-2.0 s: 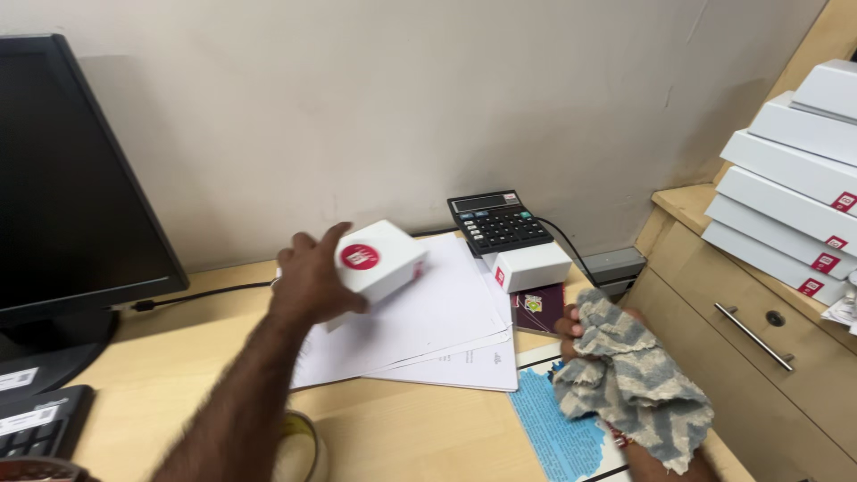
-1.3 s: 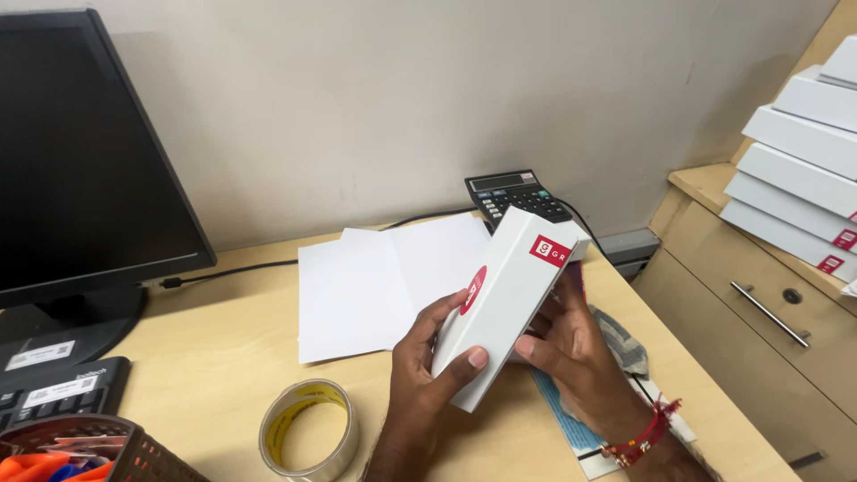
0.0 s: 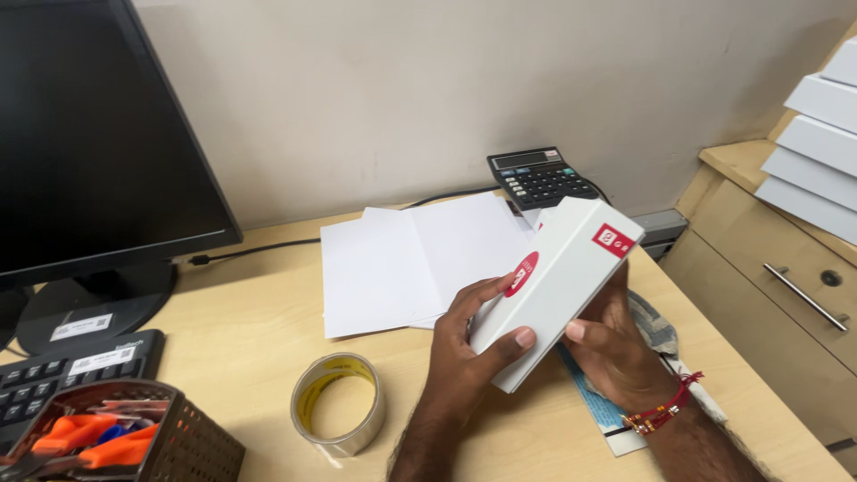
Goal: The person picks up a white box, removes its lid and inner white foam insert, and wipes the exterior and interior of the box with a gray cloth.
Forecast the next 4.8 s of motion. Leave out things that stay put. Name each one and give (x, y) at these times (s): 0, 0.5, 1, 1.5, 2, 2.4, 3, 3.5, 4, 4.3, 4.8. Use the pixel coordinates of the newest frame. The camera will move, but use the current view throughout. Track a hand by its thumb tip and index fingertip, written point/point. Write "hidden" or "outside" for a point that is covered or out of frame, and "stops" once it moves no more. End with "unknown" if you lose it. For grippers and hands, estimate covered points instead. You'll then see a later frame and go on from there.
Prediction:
white box lid with red logo: (552, 288) (550, 280) (548, 284) (536, 290) (522, 272) (379, 240) (431, 254) (427, 255) (471, 269) (515, 302) (518, 316)
white box base with white insert: hidden (572, 313) (572, 324) (561, 334) (576, 325) (539, 257) (516, 254) stops
gray patterned cloth: (648, 335) (648, 335) (648, 335) (648, 335) (648, 335) (648, 335) (617, 325) (583, 337) (596, 315) (584, 280) (567, 379)
left hand: (531, 337)/(516, 281) (533, 335)/(508, 280) (521, 337)/(487, 270) (510, 351)/(488, 279) (489, 329)/(462, 262) (382, 290)/(378, 247) (394, 292)/(430, 266) (387, 292)/(427, 267) (432, 300)/(466, 276) (479, 311)/(511, 301) (493, 333)/(514, 291)
right hand: (574, 329)/(588, 233) (576, 314)/(584, 235) (572, 327)/(585, 239) (592, 317)/(612, 221) (604, 320)/(603, 232) (555, 297)/(612, 235) (604, 318)/(607, 269) (572, 321)/(557, 286) (594, 291)/(589, 251) (589, 292)/(588, 250) (556, 343)/(547, 303)

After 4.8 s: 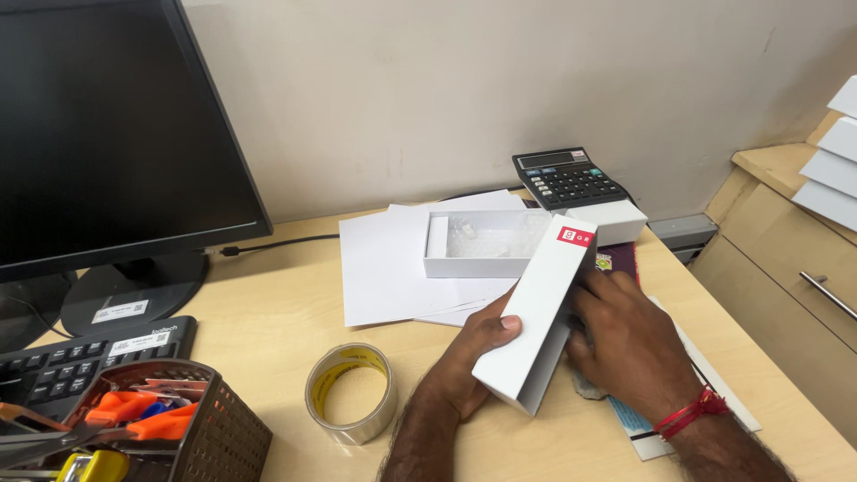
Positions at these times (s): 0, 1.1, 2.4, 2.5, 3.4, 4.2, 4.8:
white box lid with red logo: (538, 311) (498, 291) (489, 277) (488, 281) (498, 281) (542, 330) (544, 338)
gray patterned cloth: (585, 375) (561, 391) (537, 391) (540, 394) (527, 325) (531, 297) (553, 284)
left hand: (513, 325)/(534, 286) (447, 285)/(497, 279) (454, 292)/(491, 283) (442, 282)/(488, 274) (483, 279)/(473, 256) (506, 299)/(520, 274) (512, 311)/(527, 277)
right hand: (575, 339)/(568, 299) (543, 398)/(532, 358) (519, 385)/(513, 351) (526, 387)/(516, 356) (544, 348)/(513, 312) (536, 328)/(522, 286) (550, 311)/(534, 272)

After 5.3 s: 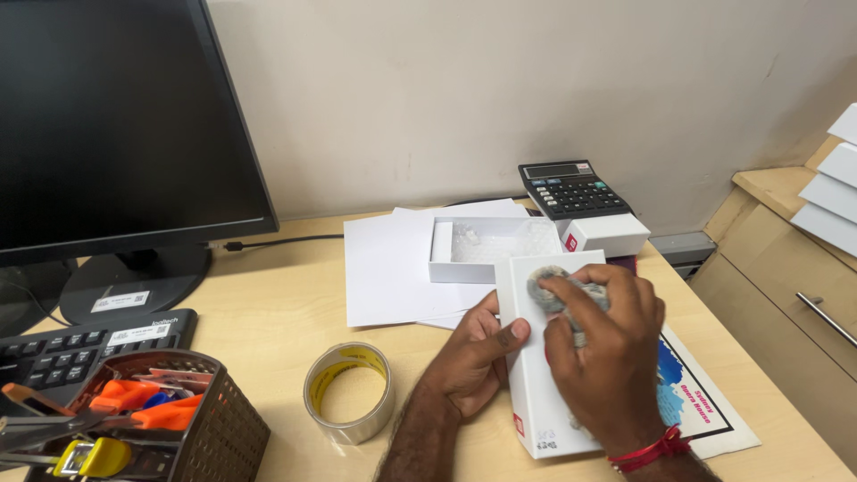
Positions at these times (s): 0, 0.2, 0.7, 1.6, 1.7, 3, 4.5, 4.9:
white box lid with red logo: (553, 351) (553, 352) (567, 351) (559, 352) (556, 351) (557, 340) (535, 368) (533, 376)
gray patterned cloth: (562, 295) (552, 294) (609, 283) (586, 263) (567, 265) (598, 281) (561, 333) (572, 313)
left hand: (524, 323)/(538, 291) (524, 322)/(536, 289) (532, 323)/(540, 287) (532, 323)/(543, 289) (531, 323)/(541, 287) (525, 311)/(536, 283) (499, 298)/(529, 298) (506, 297)/(535, 303)
right hand: (556, 318)/(547, 280) (538, 322)/(534, 279) (597, 300)/(592, 258) (573, 281)/(566, 250) (558, 284)/(549, 251) (582, 295)/(573, 262) (556, 346)/(526, 327) (568, 327)/(543, 304)

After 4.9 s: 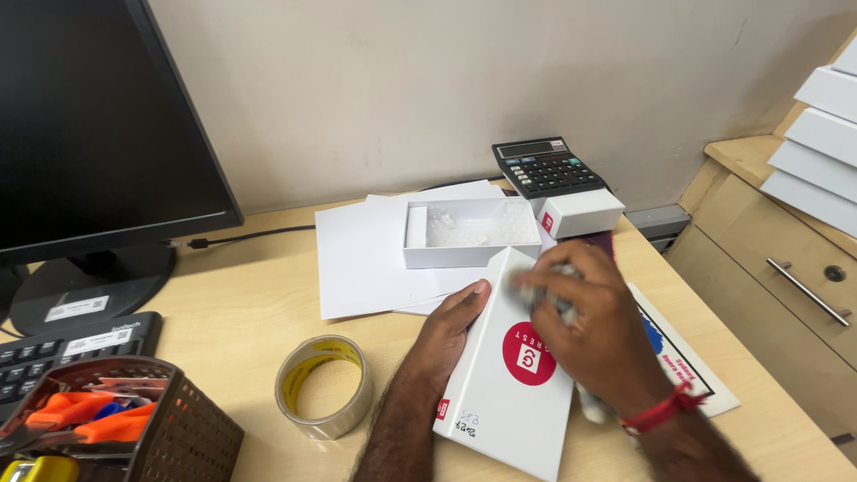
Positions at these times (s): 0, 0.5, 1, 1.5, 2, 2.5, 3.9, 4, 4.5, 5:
white box lid with red logo: (512, 361) (512, 363) (508, 362) (505, 359) (506, 359) (504, 360) (501, 370) (501, 374) (498, 379) (498, 369)
gray patterned cloth: (546, 295) (548, 299) (560, 331) (551, 317) (543, 298) (540, 311) (485, 422) (495, 400) (528, 345) (543, 331)
left hand: (480, 283)/(511, 288) (486, 283)/(512, 294) (485, 284)/(506, 294) (482, 283)/(501, 292) (482, 283)/(503, 293) (483, 283)/(506, 294) (487, 294)/(510, 312) (486, 294)/(511, 309) (490, 295)/(512, 307) (489, 289)/(511, 299)
right hand: (542, 309)/(517, 288) (542, 307)/(518, 282) (549, 308)/(520, 292) (538, 307)/(516, 293) (539, 297)/(517, 273) (531, 307)/(499, 278) (508, 432)/(460, 416) (507, 417)/(461, 400) (522, 367)/(481, 336) (533, 337)/(500, 305)

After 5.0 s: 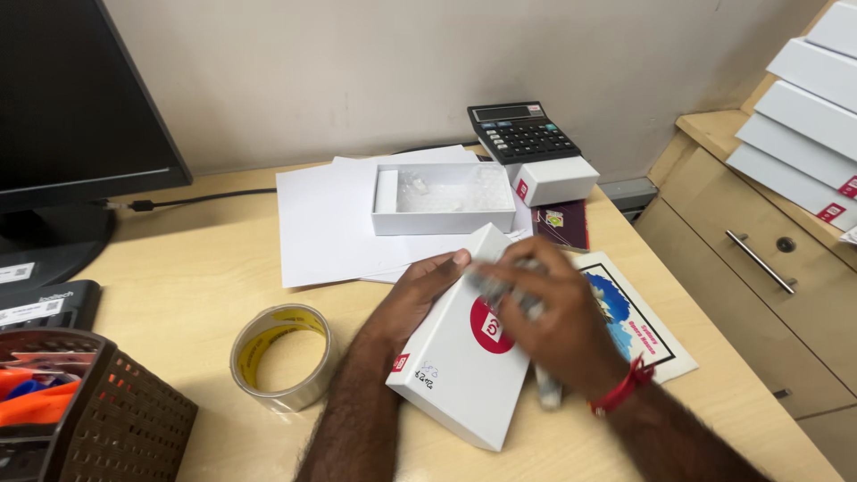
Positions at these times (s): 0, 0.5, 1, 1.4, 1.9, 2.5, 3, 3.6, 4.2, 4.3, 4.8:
white box lid with red logo: (469, 337) (484, 326) (474, 324) (480, 322) (479, 323) (479, 327) (474, 329) (479, 325) (476, 333) stops
gray patterned cloth: (516, 297) (542, 279) (562, 290) (566, 312) (477, 346) (459, 365) (518, 327) (524, 359) (528, 332) (584, 317) (591, 324)
left hand: (461, 255)/(484, 266) (474, 282)/(476, 245) (463, 278)/(471, 243) (468, 275)/(477, 239) (466, 276)/(479, 240) (461, 288)/(482, 247) (469, 281)/(483, 244) (471, 281)/(481, 247) stops
right hand: (505, 304)/(472, 271) (531, 277)/(514, 247) (538, 281)/(517, 250) (532, 316)/(503, 290) (485, 374)/(444, 351) (474, 394)/(428, 395) (522, 348)/(484, 335) (519, 374)/(488, 361) (532, 346)/(496, 327) (558, 306)/(537, 275) (563, 317)/(534, 281)

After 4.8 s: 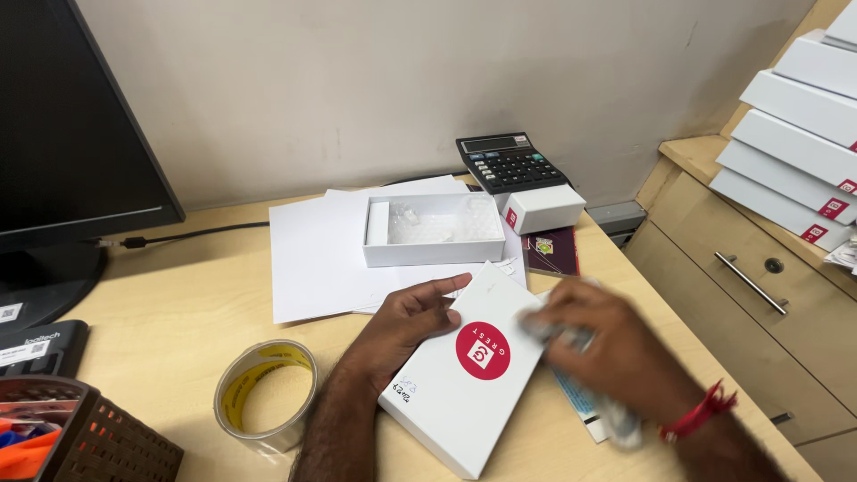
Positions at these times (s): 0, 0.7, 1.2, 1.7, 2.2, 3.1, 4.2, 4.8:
white box lid with red logo: (465, 367) (464, 369) (475, 371) (490, 333) (502, 308) (498, 311) (506, 322) (513, 323)
gray patterned cloth: (576, 355) (561, 353) (563, 359) (577, 326) (493, 369) (528, 343) (467, 373) (495, 374)
left hand: (459, 318)/(469, 284) (458, 319)/(464, 286) (494, 383)/(467, 298) (482, 384)/(456, 311) (434, 326)/(460, 311) (424, 323)/(461, 311) (412, 315)/(463, 318) (435, 330)/(472, 319)
right hand: (549, 349)/(518, 313) (540, 331)/(524, 303) (536, 327)/(521, 302) (577, 296)/(575, 263) (488, 381)/(468, 335) (512, 346)/(489, 302) (480, 392)/(450, 362) (489, 365)/(469, 328)

